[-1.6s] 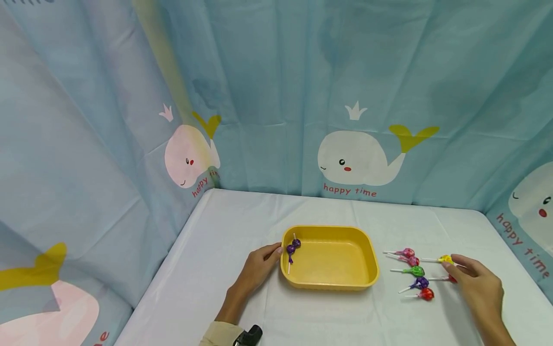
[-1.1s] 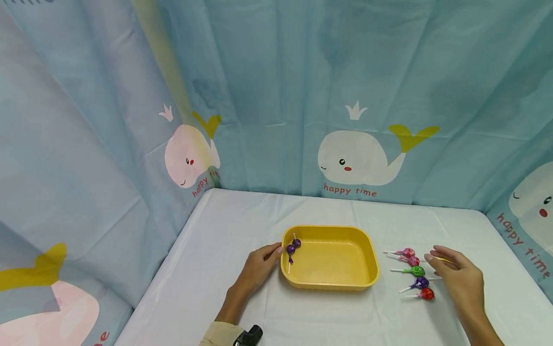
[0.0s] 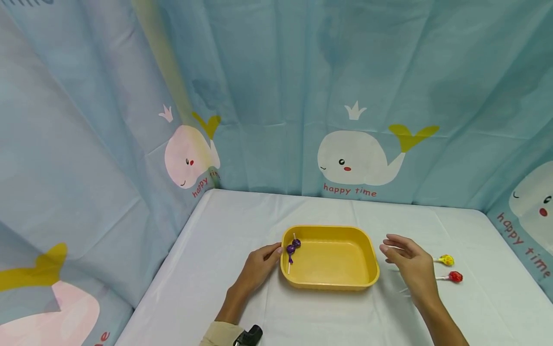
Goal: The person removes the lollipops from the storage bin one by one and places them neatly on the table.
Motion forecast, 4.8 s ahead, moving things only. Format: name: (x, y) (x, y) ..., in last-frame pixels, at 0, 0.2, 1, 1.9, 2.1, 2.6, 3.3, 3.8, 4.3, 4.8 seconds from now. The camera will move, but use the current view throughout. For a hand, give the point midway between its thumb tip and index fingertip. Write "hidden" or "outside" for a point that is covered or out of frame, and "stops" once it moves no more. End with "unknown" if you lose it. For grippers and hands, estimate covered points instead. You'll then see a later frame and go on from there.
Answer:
right hand: (382, 240) (372, 239) (344, 239) (317, 238) (311, 238) (300, 241) (292, 243) (290, 246) (290, 249) (289, 251)

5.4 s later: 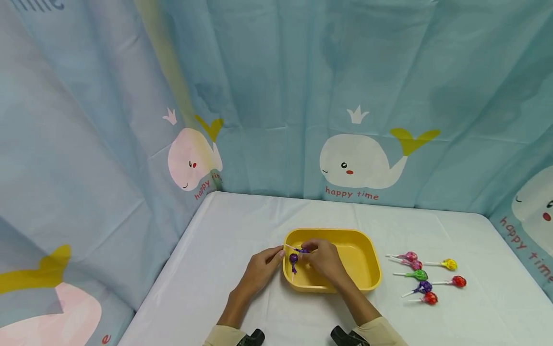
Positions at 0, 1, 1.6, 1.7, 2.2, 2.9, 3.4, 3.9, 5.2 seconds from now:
purple lollipop: (301, 251) (325, 248) (338, 250) (341, 250) (356, 254) (380, 257) (402, 262) (423, 270) (464, 292)
right hand: (295, 255) (321, 249) (335, 250) (338, 251) (354, 253) (381, 254) (403, 259) (426, 267) (472, 298)

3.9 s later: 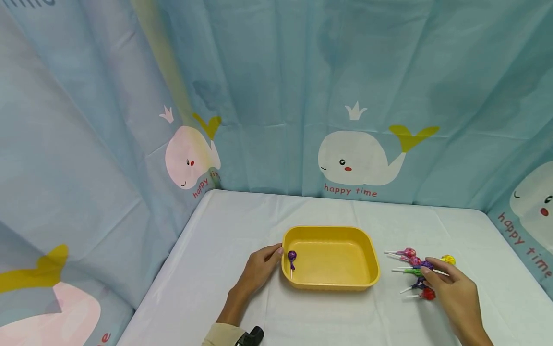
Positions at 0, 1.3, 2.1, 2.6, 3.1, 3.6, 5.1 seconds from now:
purple lollipop: (421, 266) (462, 288) (460, 290) stops
right hand: (424, 264) (470, 294) (470, 297) (470, 296) (470, 285) (449, 266) (383, 250)

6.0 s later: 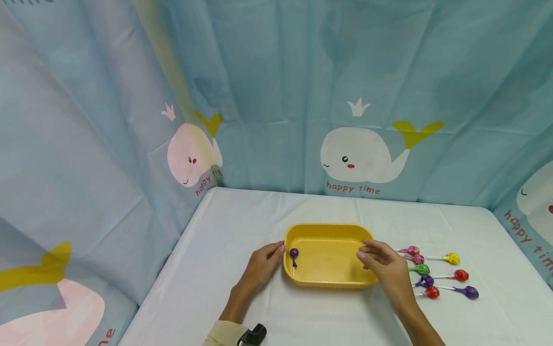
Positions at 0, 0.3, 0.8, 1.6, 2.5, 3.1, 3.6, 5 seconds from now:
right hand: (358, 247) (349, 248) (332, 248) (310, 249) (296, 248) (289, 250) (286, 253) (297, 257)

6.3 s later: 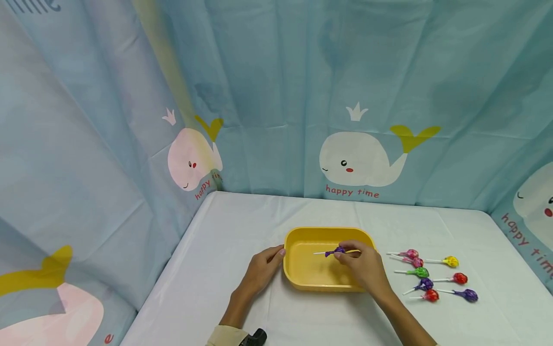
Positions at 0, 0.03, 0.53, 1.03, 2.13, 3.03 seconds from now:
purple lollipop: (334, 252) (335, 252) (348, 254) (361, 257) (391, 268) (417, 282)
right hand: (333, 252) (333, 252) (346, 253) (359, 256) (392, 265) (421, 279)

